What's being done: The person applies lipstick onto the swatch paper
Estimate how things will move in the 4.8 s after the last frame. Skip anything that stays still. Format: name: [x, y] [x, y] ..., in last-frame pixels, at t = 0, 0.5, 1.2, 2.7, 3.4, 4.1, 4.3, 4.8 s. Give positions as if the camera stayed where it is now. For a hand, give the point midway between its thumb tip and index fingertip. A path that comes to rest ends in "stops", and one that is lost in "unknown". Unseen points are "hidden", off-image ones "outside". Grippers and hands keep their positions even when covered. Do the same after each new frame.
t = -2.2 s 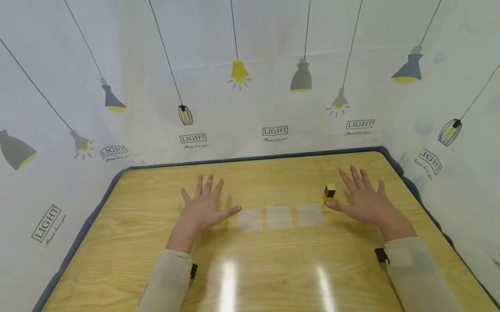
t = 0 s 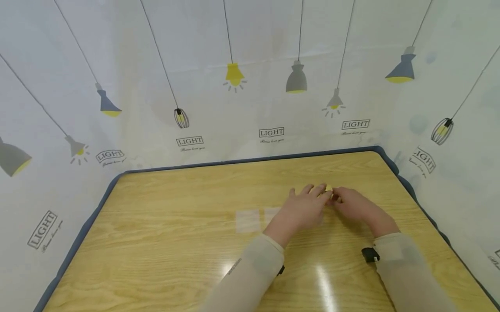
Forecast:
gold lipstick tube with red bullet: [330, 200] [329, 200] [309, 193] [278, 209] [284, 204] stops
black and gold lipstick cap: [329, 190] [325, 191] [291, 191] [258, 208] [246, 203] [228, 202] [222, 206] [215, 219]
left hand: [325, 199] [320, 194] [296, 188] [269, 205] [255, 198] [234, 199] [230, 203] [223, 217]
right hand: [326, 197] [323, 194] [300, 192] [275, 204] [279, 200] [282, 198] stops

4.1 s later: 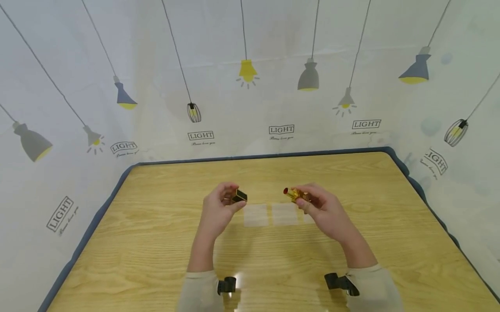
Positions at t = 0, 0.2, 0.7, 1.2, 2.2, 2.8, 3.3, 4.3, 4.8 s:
gold lipstick tube with red bullet: [295, 194] [294, 197] [296, 198] [294, 199] [293, 199] [287, 193] [282, 196] [284, 202] [284, 195]
black and gold lipstick cap: [239, 196] [233, 200] [225, 212] [224, 218] [226, 221] stops
left hand: [244, 193] [240, 197] [232, 211] [231, 217] [233, 208] [255, 193] [276, 189] [285, 193] [285, 189]
right hand: [292, 194] [293, 196] [294, 197] [292, 198] [292, 198] [286, 194] [282, 196] stops

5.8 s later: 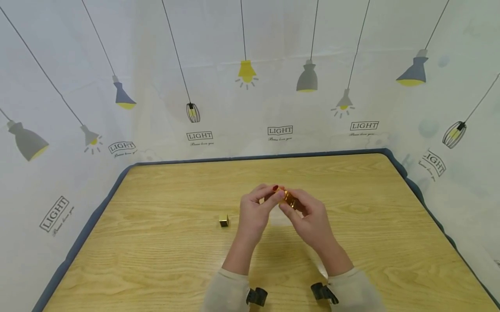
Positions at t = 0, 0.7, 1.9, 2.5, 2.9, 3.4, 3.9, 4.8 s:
gold lipstick tube with red bullet: [288, 198] [284, 199] [283, 203] [284, 206] [284, 202] [291, 201] [294, 202] [310, 187]
left hand: [284, 188] [285, 194] [285, 199] [286, 201] [283, 197] [289, 197] [293, 197] [284, 197]
right hand: [280, 196] [281, 202] [278, 208] [280, 211] [281, 204] [289, 195] [290, 194] [313, 180]

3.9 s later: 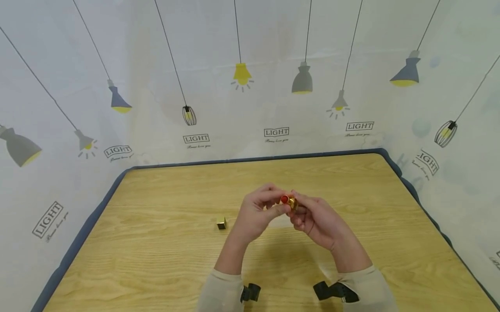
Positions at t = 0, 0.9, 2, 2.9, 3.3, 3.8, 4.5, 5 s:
gold lipstick tube with red bullet: [291, 203] [307, 187] [319, 202] [311, 209] [309, 212] [308, 212] [323, 199] [328, 198]
left hand: [290, 198] [281, 198] [304, 208] unknown
right hand: [287, 194] [309, 181] [319, 191] [310, 199] [307, 202] [307, 202] [320, 191] [328, 187]

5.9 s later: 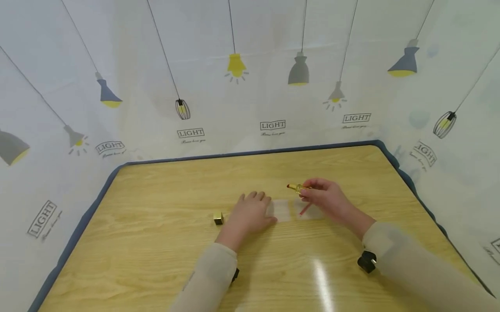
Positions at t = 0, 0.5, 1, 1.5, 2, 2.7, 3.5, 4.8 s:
gold lipstick tube with red bullet: [299, 188] [282, 202] [278, 205] [276, 205] [280, 213] [296, 218] [300, 207] [253, 210]
left hand: [274, 204] [270, 206] [270, 207] [270, 207] [270, 207] [270, 207] [269, 207] [261, 251]
right hand: [300, 187] [279, 200] [275, 203] [275, 205] [281, 211] [295, 216] [295, 206] [254, 208]

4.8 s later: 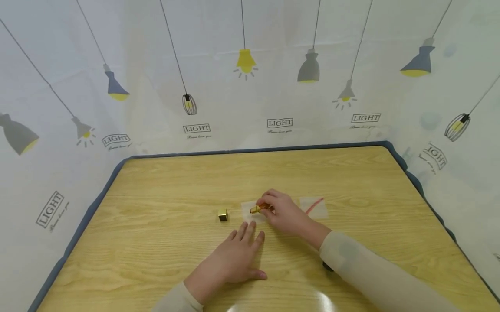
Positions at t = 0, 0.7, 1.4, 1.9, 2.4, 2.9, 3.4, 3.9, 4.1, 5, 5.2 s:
gold lipstick tube with red bullet: [259, 208] [255, 214] [258, 208] [266, 199] [266, 197] [274, 186] [279, 188] [282, 193] [287, 196] stops
right hand: [260, 206] [254, 210] [258, 204] [267, 196] [267, 193] [272, 183] [278, 185] [283, 190] [284, 193] [284, 199] [284, 199]

